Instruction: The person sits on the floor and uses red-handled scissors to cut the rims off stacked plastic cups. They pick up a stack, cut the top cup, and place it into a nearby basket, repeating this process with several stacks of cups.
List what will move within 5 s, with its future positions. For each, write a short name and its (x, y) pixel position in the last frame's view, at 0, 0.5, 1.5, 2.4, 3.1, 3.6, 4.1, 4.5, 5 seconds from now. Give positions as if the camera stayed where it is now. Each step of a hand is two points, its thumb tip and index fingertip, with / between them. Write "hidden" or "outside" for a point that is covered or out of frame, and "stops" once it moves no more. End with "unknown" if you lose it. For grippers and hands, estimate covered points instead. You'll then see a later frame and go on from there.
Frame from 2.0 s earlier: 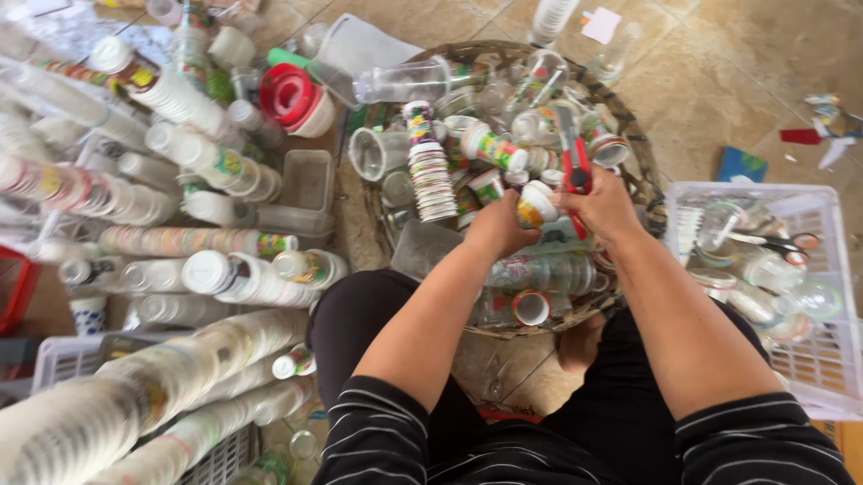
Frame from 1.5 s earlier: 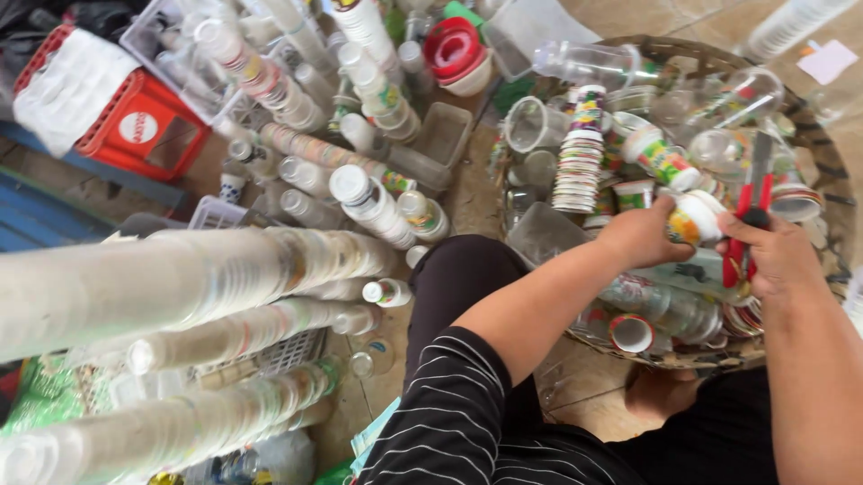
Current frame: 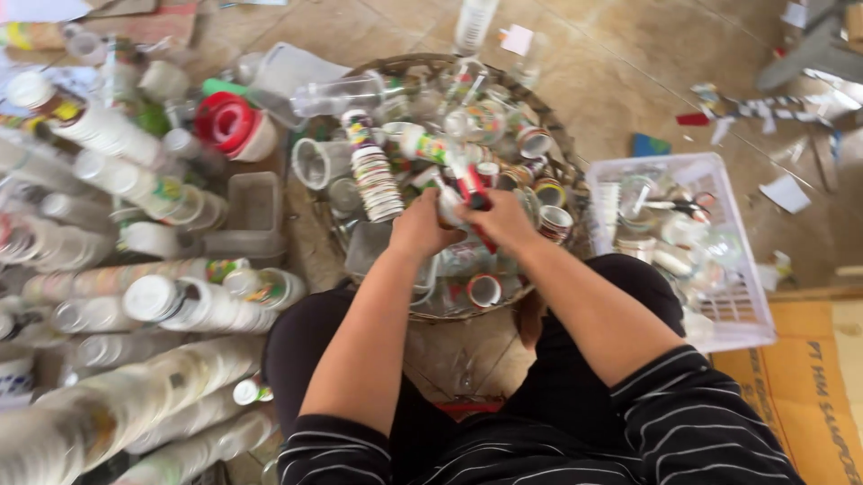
red utility knife: (473, 193) (482, 181) (490, 169) (530, 165) (424, 184) (462, 157) (496, 182) (474, 205) (439, 250)
stack of yellow-label cups: (452, 206) (457, 204) (463, 199) (489, 198) (501, 188) stops
stack of green-label cups: (421, 144) (421, 144) (421, 144) (421, 144) (421, 144) (421, 144) (436, 208) (403, 194) (380, 187)
green cup with red rim: hidden hidden hidden hidden (428, 208) (441, 199) (441, 204) (404, 189) (377, 182)
left hand: (461, 236)/(434, 197) (472, 234)/(449, 195) (481, 227)/(461, 185) (451, 223)/(432, 203) (379, 175)/(376, 160) (388, 171)/(373, 160) (459, 237)/(436, 191) (426, 220)/(392, 183) (405, 200)/(363, 179)
right hand: (461, 212)/(470, 210) (452, 206)/(465, 195) (464, 210)/(482, 195) (500, 197)/(518, 186) (432, 212)/(434, 201) (453, 196)/(456, 191) (460, 203)/(474, 193) (454, 221)/(460, 226) (434, 282)/(446, 274)

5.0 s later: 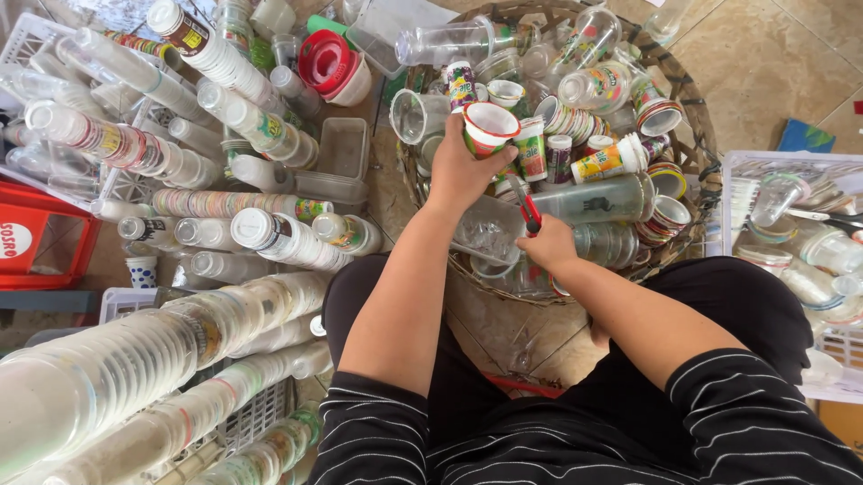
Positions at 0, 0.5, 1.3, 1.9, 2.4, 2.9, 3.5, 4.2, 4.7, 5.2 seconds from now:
red utility knife: (529, 212) (539, 221) (561, 168) (590, 161) (596, 160) (570, 168) (575, 166) (557, 188) stops
stack of green-label cups: (487, 133) (491, 139) (500, 179) (522, 152) (530, 164) (519, 173) (520, 183) (512, 163) stops
green cup with red rim: (491, 125) (495, 132) (508, 176) (528, 144) (540, 159) (536, 170) (534, 180) (520, 156) stops
left hand: (519, 150)/(475, 121) (519, 160)/(479, 125) (528, 213)/(510, 166) (553, 172)/(520, 117) (558, 191)/(533, 128) (543, 208)/(539, 151) (537, 215)/(531, 161) (532, 183)/(500, 145) stops
right hand: (517, 244)/(531, 238) (531, 252)/(541, 250) (528, 196)/(532, 187) (593, 147)/(567, 138) (555, 186)/(566, 162) (547, 189)/(555, 182) (552, 190)/(550, 186) (564, 168)/(536, 156) stops

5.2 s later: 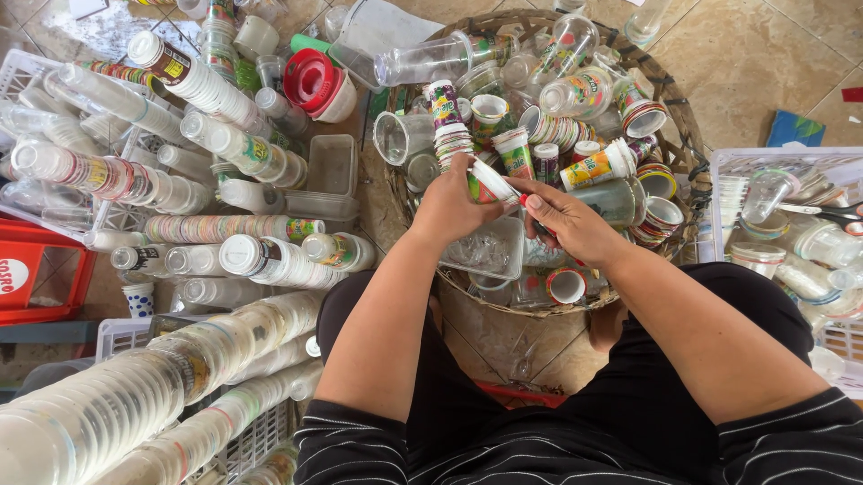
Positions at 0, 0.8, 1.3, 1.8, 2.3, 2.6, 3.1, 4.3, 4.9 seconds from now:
red utility knife: (533, 213) (528, 213) (526, 213) (549, 185) (520, 216) (515, 219) (508, 228) (500, 262) (502, 261)
stack of green-label cups: (488, 185) (488, 184) (484, 189) (504, 189) (473, 171) (471, 175) (464, 185) (452, 233) (453, 238)
green cup with red rim: (494, 181) (492, 180) (488, 185) (510, 188) (476, 170) (474, 174) (467, 183) (455, 231) (456, 236)
left hand: (507, 209)/(473, 168) (503, 209)/(471, 168) (498, 214)/(464, 181) (511, 222)/(499, 169) (488, 194)/(469, 131) (477, 181)/(467, 141) (461, 188)/(458, 147) (467, 244)/(440, 208) (468, 255)/(446, 213)
right hand: (536, 194)/(511, 181) (523, 198)/(507, 175) (515, 200)/(500, 173) (504, 218)/(520, 168) (521, 214)/(501, 192) (512, 221)/(492, 197) (502, 227)/(488, 202) (495, 265)/(479, 236) (497, 265)/(480, 237)

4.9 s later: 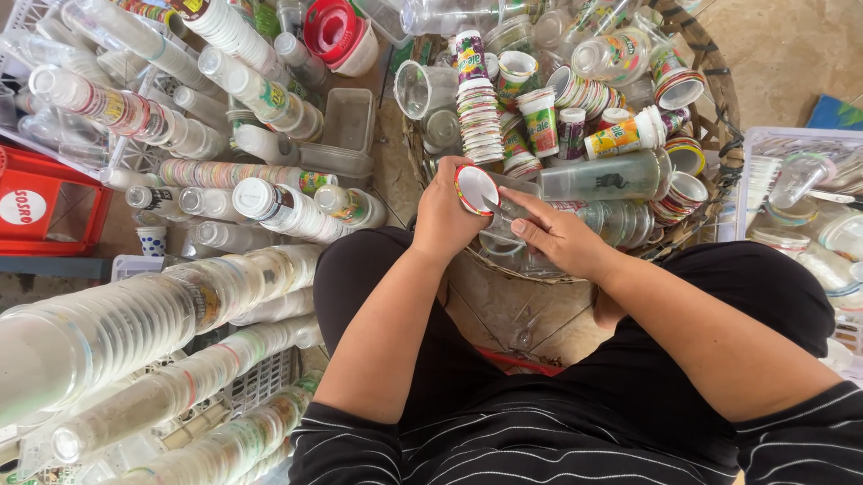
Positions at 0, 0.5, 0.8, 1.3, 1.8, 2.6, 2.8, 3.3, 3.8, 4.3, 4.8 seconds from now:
red utility knife: (522, 218) (524, 218) (529, 212) (527, 207) (533, 207) (539, 222) (543, 222) (538, 225) (540, 225) (531, 213) (536, 220)
stack of green-label cups: (475, 191) (472, 194) (474, 196) (492, 212) (498, 208) (493, 203) (494, 205) (490, 202) stops
left hand: (488, 210)/(469, 165) (489, 216)/(471, 171) (497, 223)/(477, 176) (482, 170)/(476, 158) (492, 176)/(472, 162) (491, 185)/(470, 159) (493, 190)/(475, 161) (503, 197)/(472, 161) (502, 198)/(469, 163) (506, 201)/(470, 159) (508, 203)/(475, 159)
right hand: (516, 222)/(502, 193) (521, 221)/(504, 195) (530, 206)/(511, 182) (525, 208)/(518, 168) (526, 196)/(517, 164) (533, 192)/(517, 164) (537, 189)/(517, 162) (532, 196)/(513, 167) stops

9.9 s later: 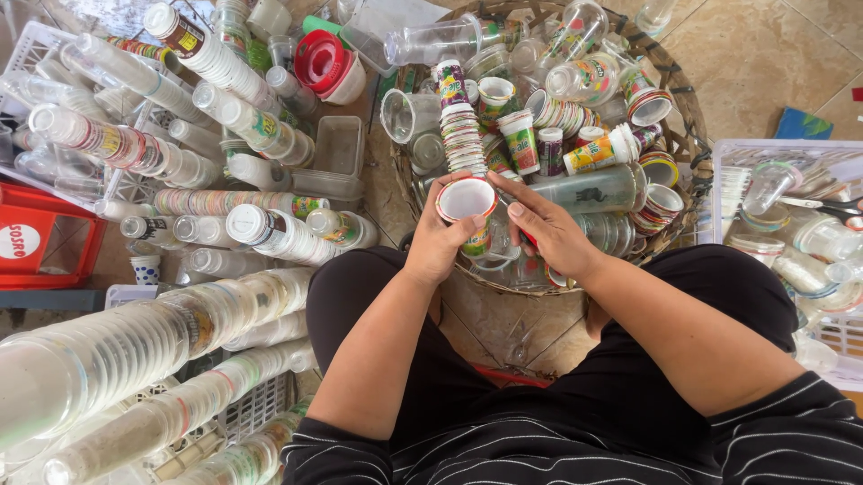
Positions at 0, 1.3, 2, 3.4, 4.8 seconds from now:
red utility knife: (526, 232) (527, 237) (526, 237) (521, 257) (534, 256)
stack of green-label cups: (469, 216) (470, 220) (468, 220) (465, 242) (463, 235)
green cup with red rim: (465, 201) (468, 206) (464, 205) (458, 227) (466, 230)
left hand: (484, 221)/(463, 175) (487, 229)/(469, 180) (478, 225)/(465, 179) (479, 247)/(454, 204) (481, 263)/(452, 201)
right hand: (512, 204)/(491, 177) (513, 208)/(492, 184) (513, 211)/(491, 186) (504, 232)/(480, 207) (516, 231)/(491, 207)

